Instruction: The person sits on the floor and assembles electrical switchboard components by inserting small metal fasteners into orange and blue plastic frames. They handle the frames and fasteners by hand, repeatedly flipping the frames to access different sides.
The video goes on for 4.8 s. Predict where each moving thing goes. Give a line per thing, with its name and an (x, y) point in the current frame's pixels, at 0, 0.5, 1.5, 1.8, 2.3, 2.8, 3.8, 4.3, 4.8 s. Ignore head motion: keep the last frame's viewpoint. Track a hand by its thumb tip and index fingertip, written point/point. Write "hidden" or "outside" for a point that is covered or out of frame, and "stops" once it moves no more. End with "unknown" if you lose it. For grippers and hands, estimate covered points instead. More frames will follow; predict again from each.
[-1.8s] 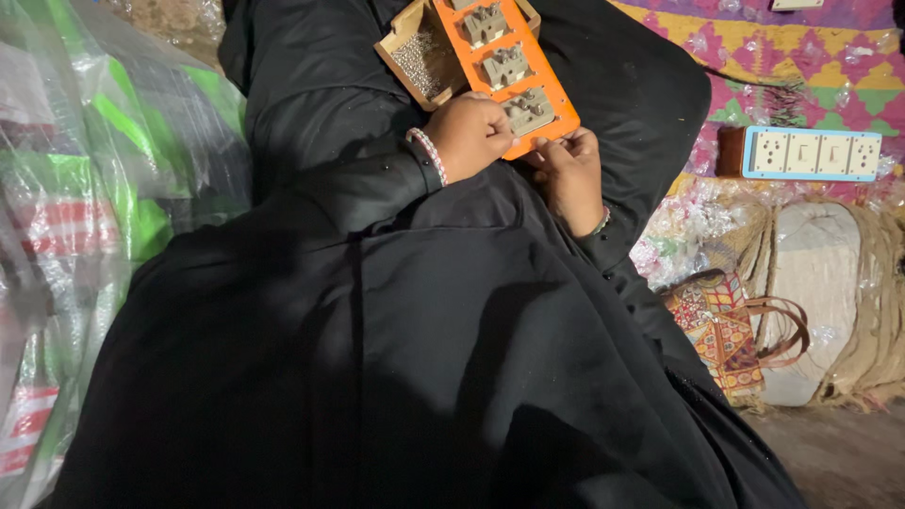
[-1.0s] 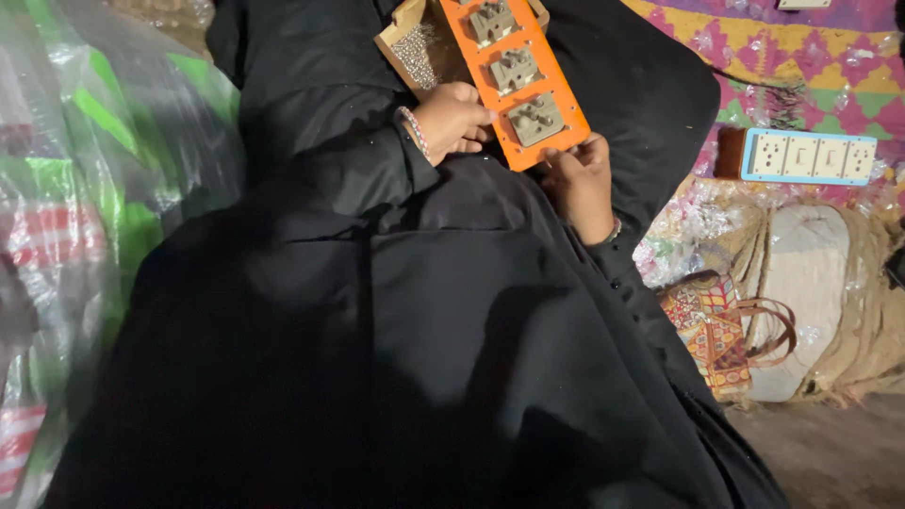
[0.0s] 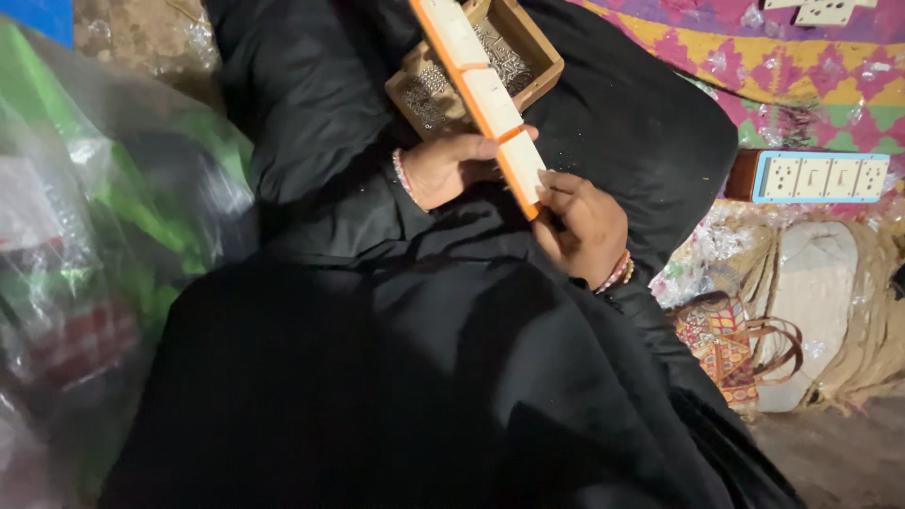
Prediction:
orange switchboard frame with white switches and sockets: (471, 73) (488, 75) (576, 48) (558, 49) (576, 70) (579, 70) (527, 60) (524, 65) (536, 56)
left hand: (494, 145)/(522, 121) (494, 183)/(548, 92) (481, 108)/(478, 96) (487, 113)/(478, 108) (505, 154)/(501, 149) (494, 179)/(490, 168) (536, 137)/(545, 134) (536, 153)/(545, 144) (542, 167)/(553, 143)
right hand: (536, 212)/(543, 187) (504, 210)/(551, 122) (558, 152)/(619, 112) (547, 153)/(611, 122) (553, 144)/(620, 126) (556, 145)/(616, 125) (541, 166)/(591, 130) (541, 166)/(585, 132) (541, 165)/(592, 132)

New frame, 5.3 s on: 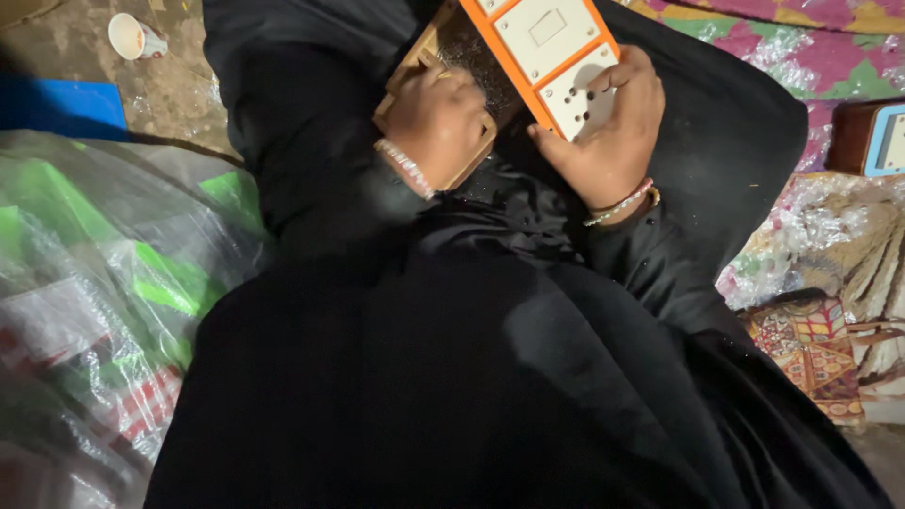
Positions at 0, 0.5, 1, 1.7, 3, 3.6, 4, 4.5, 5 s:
orange switchboard frame with white switches and sockets: (534, 23) (534, 20) (506, 26) (468, 50) (500, 19) (506, 18) (508, 20) (549, 37) (555, 50)
left hand: (484, 111)/(475, 102) (490, 94)/(483, 92) (472, 63)/(460, 80) (547, 71)/(545, 63) (508, 101)/(510, 98) (510, 85)/(505, 95) (515, 84)/(508, 94) (521, 73)/(516, 72) (450, 92)/(452, 87)
right hand: (540, 128)/(599, 95) (540, 128)/(600, 99) (536, 141)/(586, 99) (530, 162)/(568, 117) (519, 149)/(549, 77) (519, 154)/(530, 97) (526, 151)/(539, 108) (583, 107)/(585, 77) (617, 84)/(586, 62)

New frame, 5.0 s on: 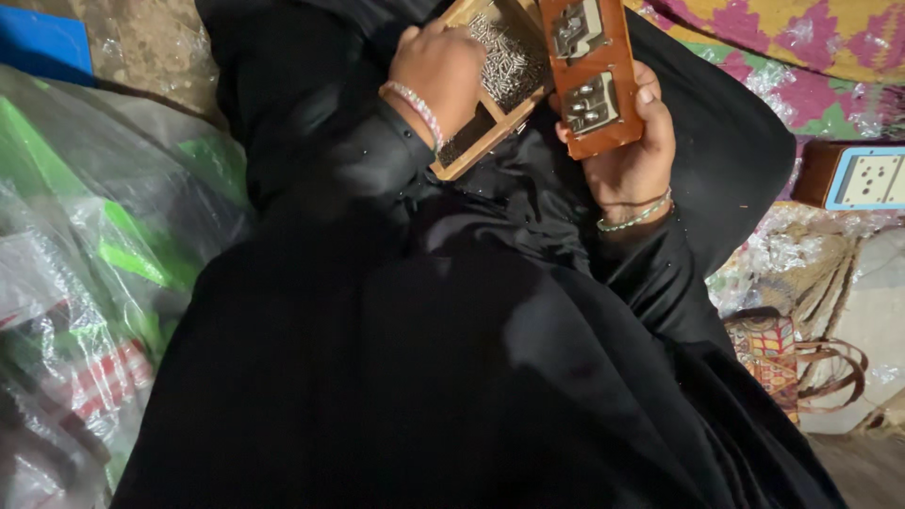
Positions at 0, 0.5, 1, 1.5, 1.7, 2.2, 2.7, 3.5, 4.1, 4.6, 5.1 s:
orange switchboard frame with white switches and sockets: (590, 45) (573, 37) (548, 24) (544, 18) (544, 20) (545, 18) (550, 16) (551, 18) (547, 21) (539, 30) (539, 24)
left hand: (468, 70)/(471, 66) (443, 117)/(434, 115) (458, 106)/(458, 104) (574, 68)/(570, 64) (574, 67)/(572, 65) (575, 68)/(564, 61) (573, 89)/(583, 74) (562, 84)/(581, 74) (561, 77)/(586, 63) (448, 122)/(442, 125) (472, 102)/(468, 106)
right hand: (647, 90)/(616, 64) (641, 96)/(606, 67) (631, 92)/(598, 70) (623, 92)/(590, 70) (622, 93)/(589, 71) (621, 92)/(590, 70) (619, 92)/(596, 72) (621, 90)/(596, 71) (623, 88)/(589, 70) (637, 79)/(570, 55) (644, 77)/(569, 54)

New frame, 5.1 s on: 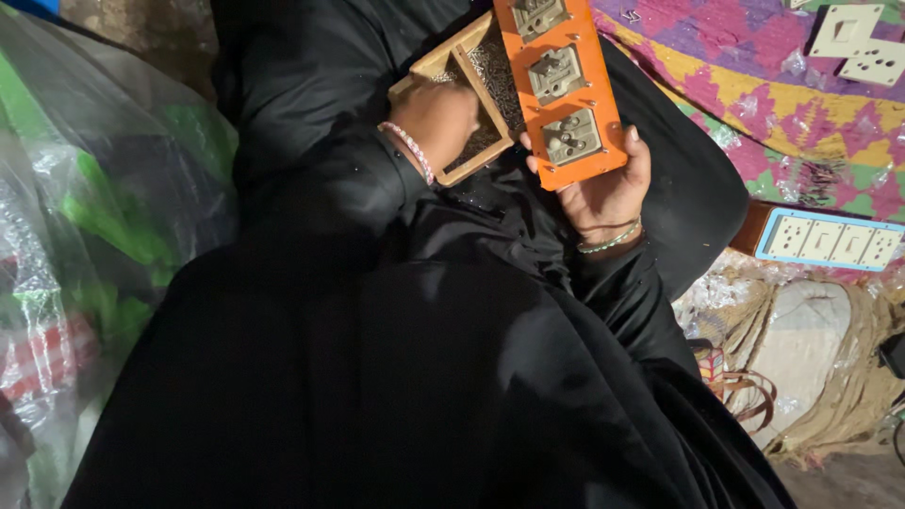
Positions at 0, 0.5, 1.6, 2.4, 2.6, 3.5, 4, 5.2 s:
left hand: (467, 115)/(461, 118) (542, 102)/(540, 109) (538, 108)/(527, 111) (537, 113)/(536, 107) (536, 115)/(538, 108) (535, 106)/(527, 94) (534, 105)/(526, 94) (528, 104)/(532, 32)

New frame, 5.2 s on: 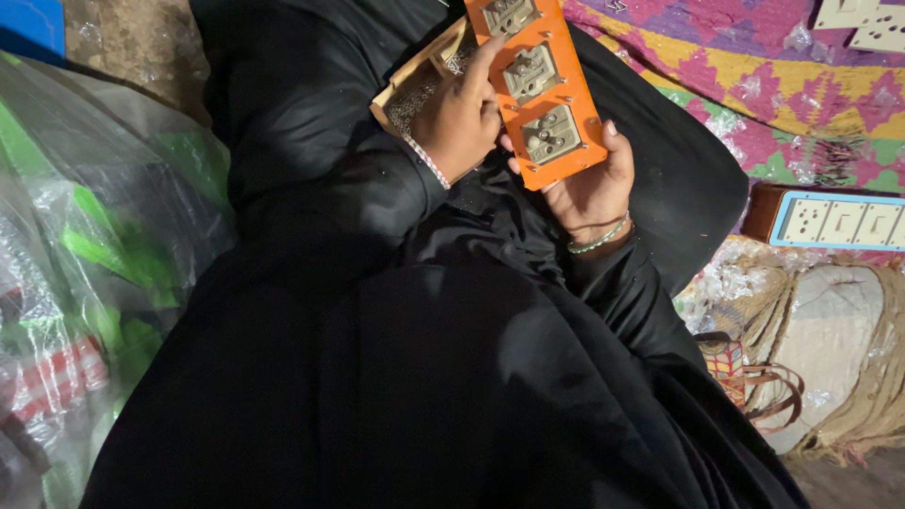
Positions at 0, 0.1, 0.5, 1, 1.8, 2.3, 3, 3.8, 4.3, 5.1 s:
left hand: (504, 103)/(499, 33) (511, 107)/(497, 32) (515, 107)/(499, 99) (512, 113)/(498, 108) (513, 110)/(512, 109) (505, 109)/(502, 109) (512, 108)/(505, 110) (507, 101)/(502, 117) (502, 121)/(501, 124) (429, 135)/(423, 136)

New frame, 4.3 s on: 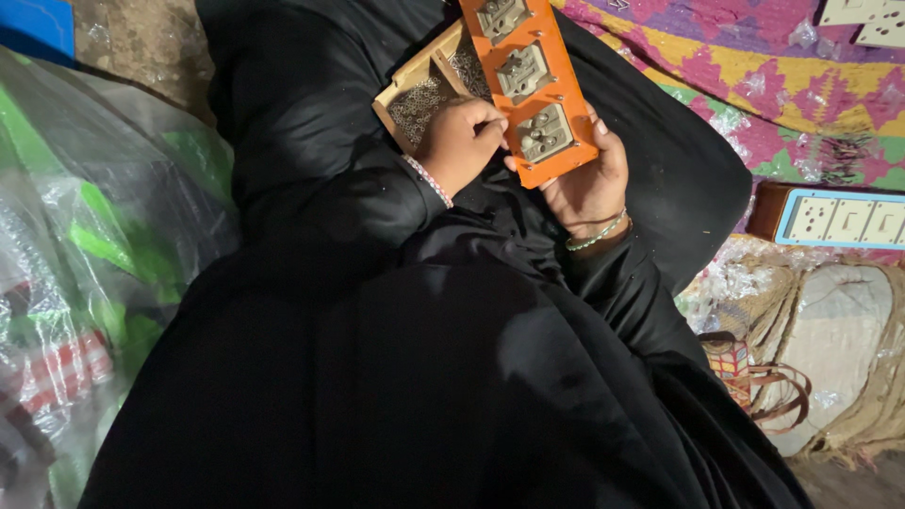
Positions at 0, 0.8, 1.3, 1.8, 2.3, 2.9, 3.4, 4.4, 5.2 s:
left hand: (505, 120)/(503, 122) (432, 135)/(426, 136) (450, 120)/(445, 120) (511, 103)/(507, 94) (512, 112)/(505, 103) (510, 115)/(512, 106) (515, 105)/(505, 105) (499, 103)/(502, 85) (472, 57)/(461, 50)
right hand: (597, 120)/(551, 84) (608, 115)/(542, 79) (614, 113)/(544, 78) (625, 112)/(554, 84) (625, 115)/(556, 85) (625, 117)/(560, 85) (620, 117)/(554, 85) (616, 116)/(545, 81) (607, 119)/(540, 83)

